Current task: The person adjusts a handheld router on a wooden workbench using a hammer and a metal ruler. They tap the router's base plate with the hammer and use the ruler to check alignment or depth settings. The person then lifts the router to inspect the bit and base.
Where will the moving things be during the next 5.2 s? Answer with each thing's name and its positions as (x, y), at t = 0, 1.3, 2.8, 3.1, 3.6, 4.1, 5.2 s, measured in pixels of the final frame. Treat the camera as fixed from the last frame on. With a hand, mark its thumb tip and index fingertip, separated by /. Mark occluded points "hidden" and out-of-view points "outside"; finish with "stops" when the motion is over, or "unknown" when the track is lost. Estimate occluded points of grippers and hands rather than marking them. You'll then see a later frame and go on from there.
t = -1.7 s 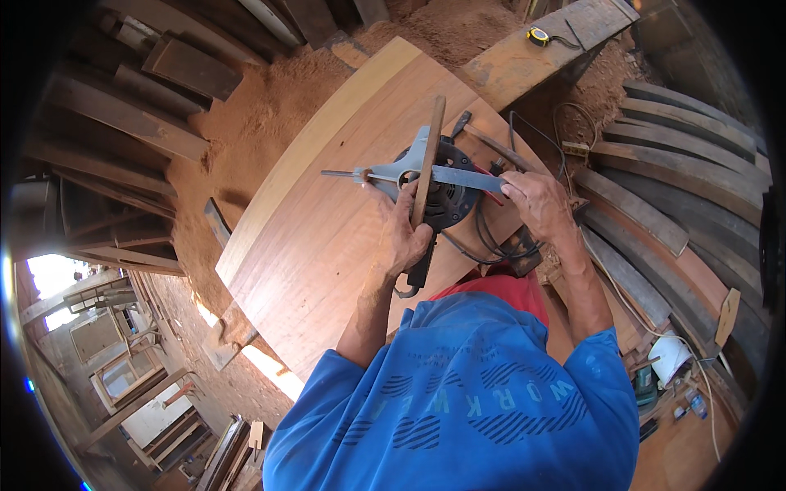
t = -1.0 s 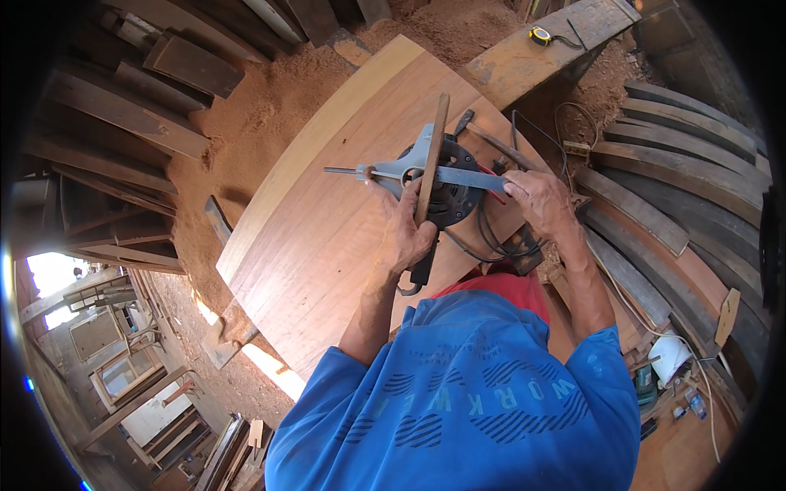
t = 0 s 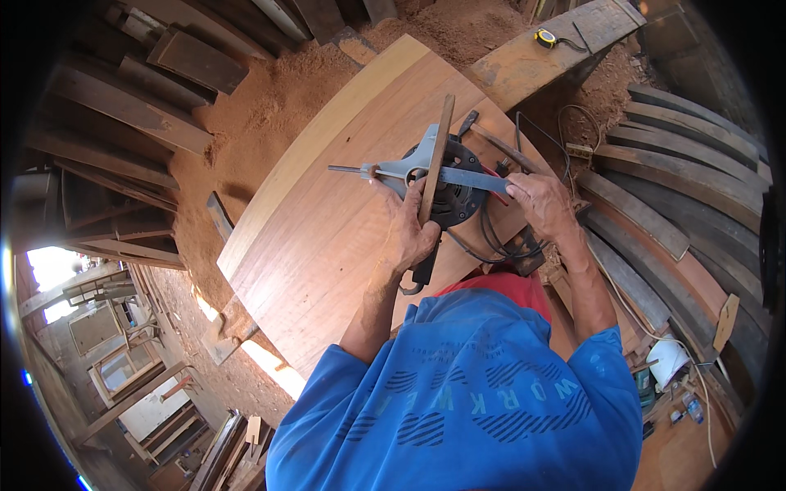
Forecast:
gray router with wooden fence: (438, 185) (432, 191) stops
metal try square ruler: (480, 180) (482, 225) stops
wooden-handled hammer: (500, 144) (500, 144) (481, 106) (480, 107) (485, 100) (489, 103) (496, 140)
left hand: (429, 224)/(423, 175) (395, 203)/(406, 164) (395, 186)/(388, 193) stops
right hand: (512, 186)/(513, 184) (493, 193)/(496, 189) (496, 115)/(477, 102) (495, 117)/(476, 105) (498, 111)/(480, 98) (498, 114)/(482, 101) (437, 126)/(428, 135)

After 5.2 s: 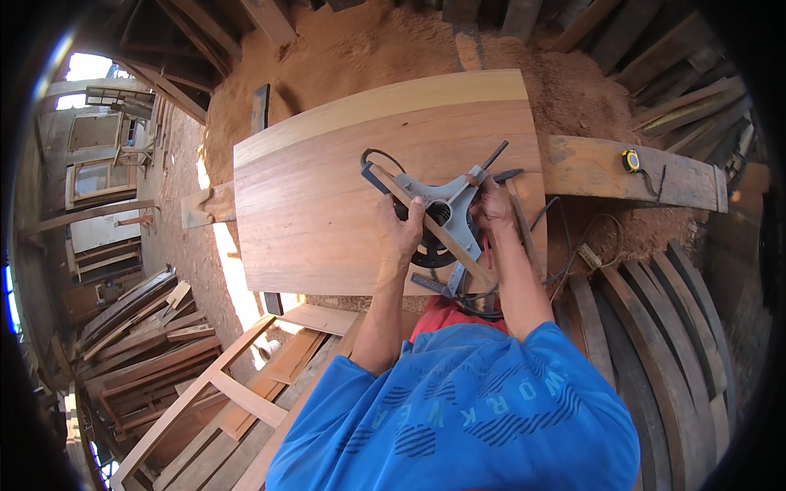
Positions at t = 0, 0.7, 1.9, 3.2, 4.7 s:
gray router with wooden fence: (437, 221) (435, 223) (435, 221) (435, 221) (415, 207)
red-handled pliers: (486, 247) (486, 247) (486, 247) (489, 236) (477, 221)
left hand: (415, 201)/(405, 198) (418, 199)/(406, 197) (417, 198)/(406, 196) (416, 197)/(406, 194) (380, 178)/(382, 190)
right hand: (483, 169)/(470, 170) (512, 207)/(520, 202) (515, 206)/(523, 197) (485, 243)/(494, 224) (476, 247)/(473, 238)

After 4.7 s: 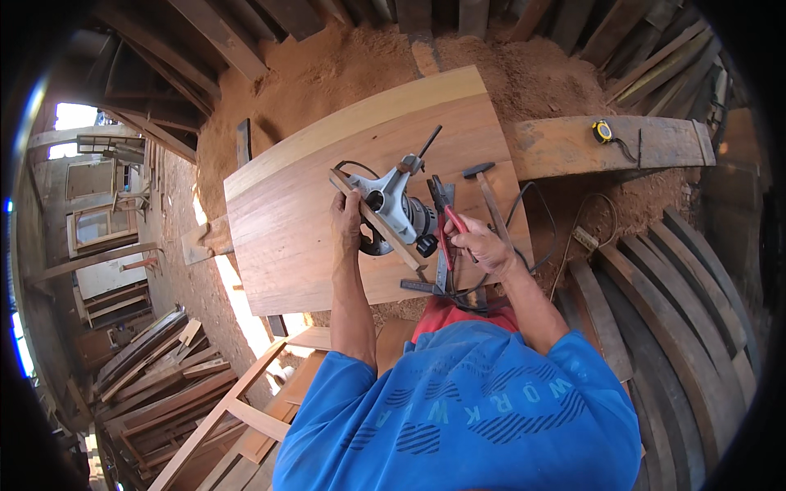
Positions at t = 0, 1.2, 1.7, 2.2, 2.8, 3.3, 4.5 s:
gray router with wooden fence: (392, 212) (394, 209) (385, 207) (384, 205) (385, 208) (387, 210) (416, 214)
red-handled pliers: (446, 215) (443, 198) (433, 199) (428, 194) (431, 196) (436, 198) (470, 234)
left hand: (354, 189)/(359, 200) (362, 185)/(366, 190) (355, 182)/(360, 190) (356, 181)/(360, 192) (357, 184)/(362, 189) (359, 186)/(363, 192) (387, 195)/(381, 188)
right hand: (452, 241)/(449, 233) (446, 213)/(438, 217) (438, 214)/(427, 217) (432, 211)/(423, 215) (439, 205)/(439, 224) (443, 209)/(445, 228) (448, 243)/(449, 235)

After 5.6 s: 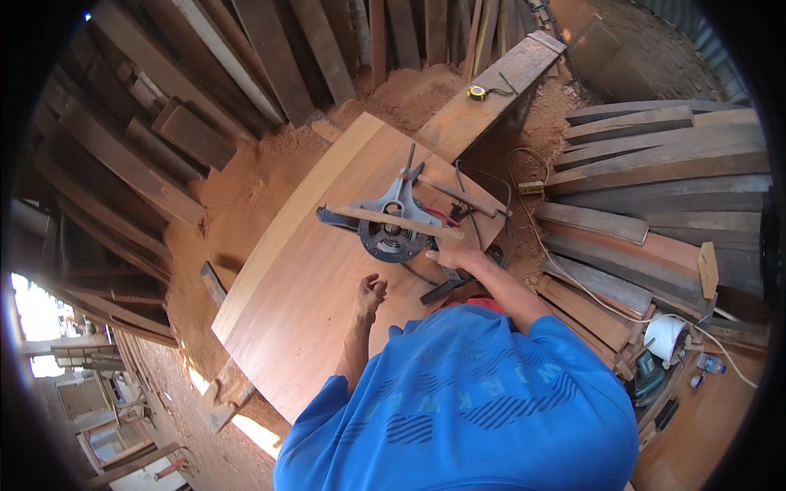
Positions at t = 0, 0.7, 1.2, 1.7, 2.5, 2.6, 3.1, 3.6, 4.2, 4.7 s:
gray router with wooden fence: (393, 226) (409, 221) (402, 258) (409, 290) (401, 288) (402, 284) (391, 290) (406, 300) (406, 305) (399, 306)
left hand: (383, 280)/(376, 275) (348, 218)/(344, 215) (268, 269)/(302, 267) (318, 277)/(349, 289) (319, 278)/(348, 286) (320, 279)/(348, 286) (329, 283)/(356, 286) (328, 281)/(358, 278) (326, 292)/(355, 283) (325, 298)/(353, 284)
right hand: (426, 255)/(429, 232) (436, 251)/(434, 234) (459, 269)/(439, 262) (469, 294)/(478, 288) (458, 283)/(453, 269) (456, 281)/(450, 268) (440, 282)/(435, 259) (475, 309)/(470, 292) (472, 312)/(467, 297) (465, 295)/(450, 273)

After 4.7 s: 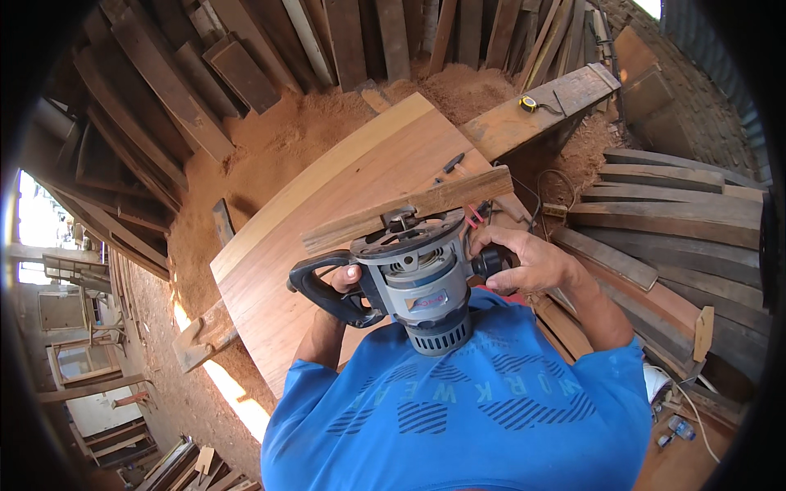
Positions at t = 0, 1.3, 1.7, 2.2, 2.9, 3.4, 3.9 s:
gray router with wooden fence: (418, 276) (412, 268) (412, 253) (422, 257) (429, 256) (432, 257) (436, 262)
left hand: (345, 249)/(375, 245) (347, 263)/(377, 246) (352, 266)/(381, 231) (367, 267)/(396, 232) (370, 264)/(400, 226) unknown
right hand: (487, 279)/(475, 257) (475, 300)/(485, 299) (460, 308)/(436, 257) (469, 313)/(449, 259) stops

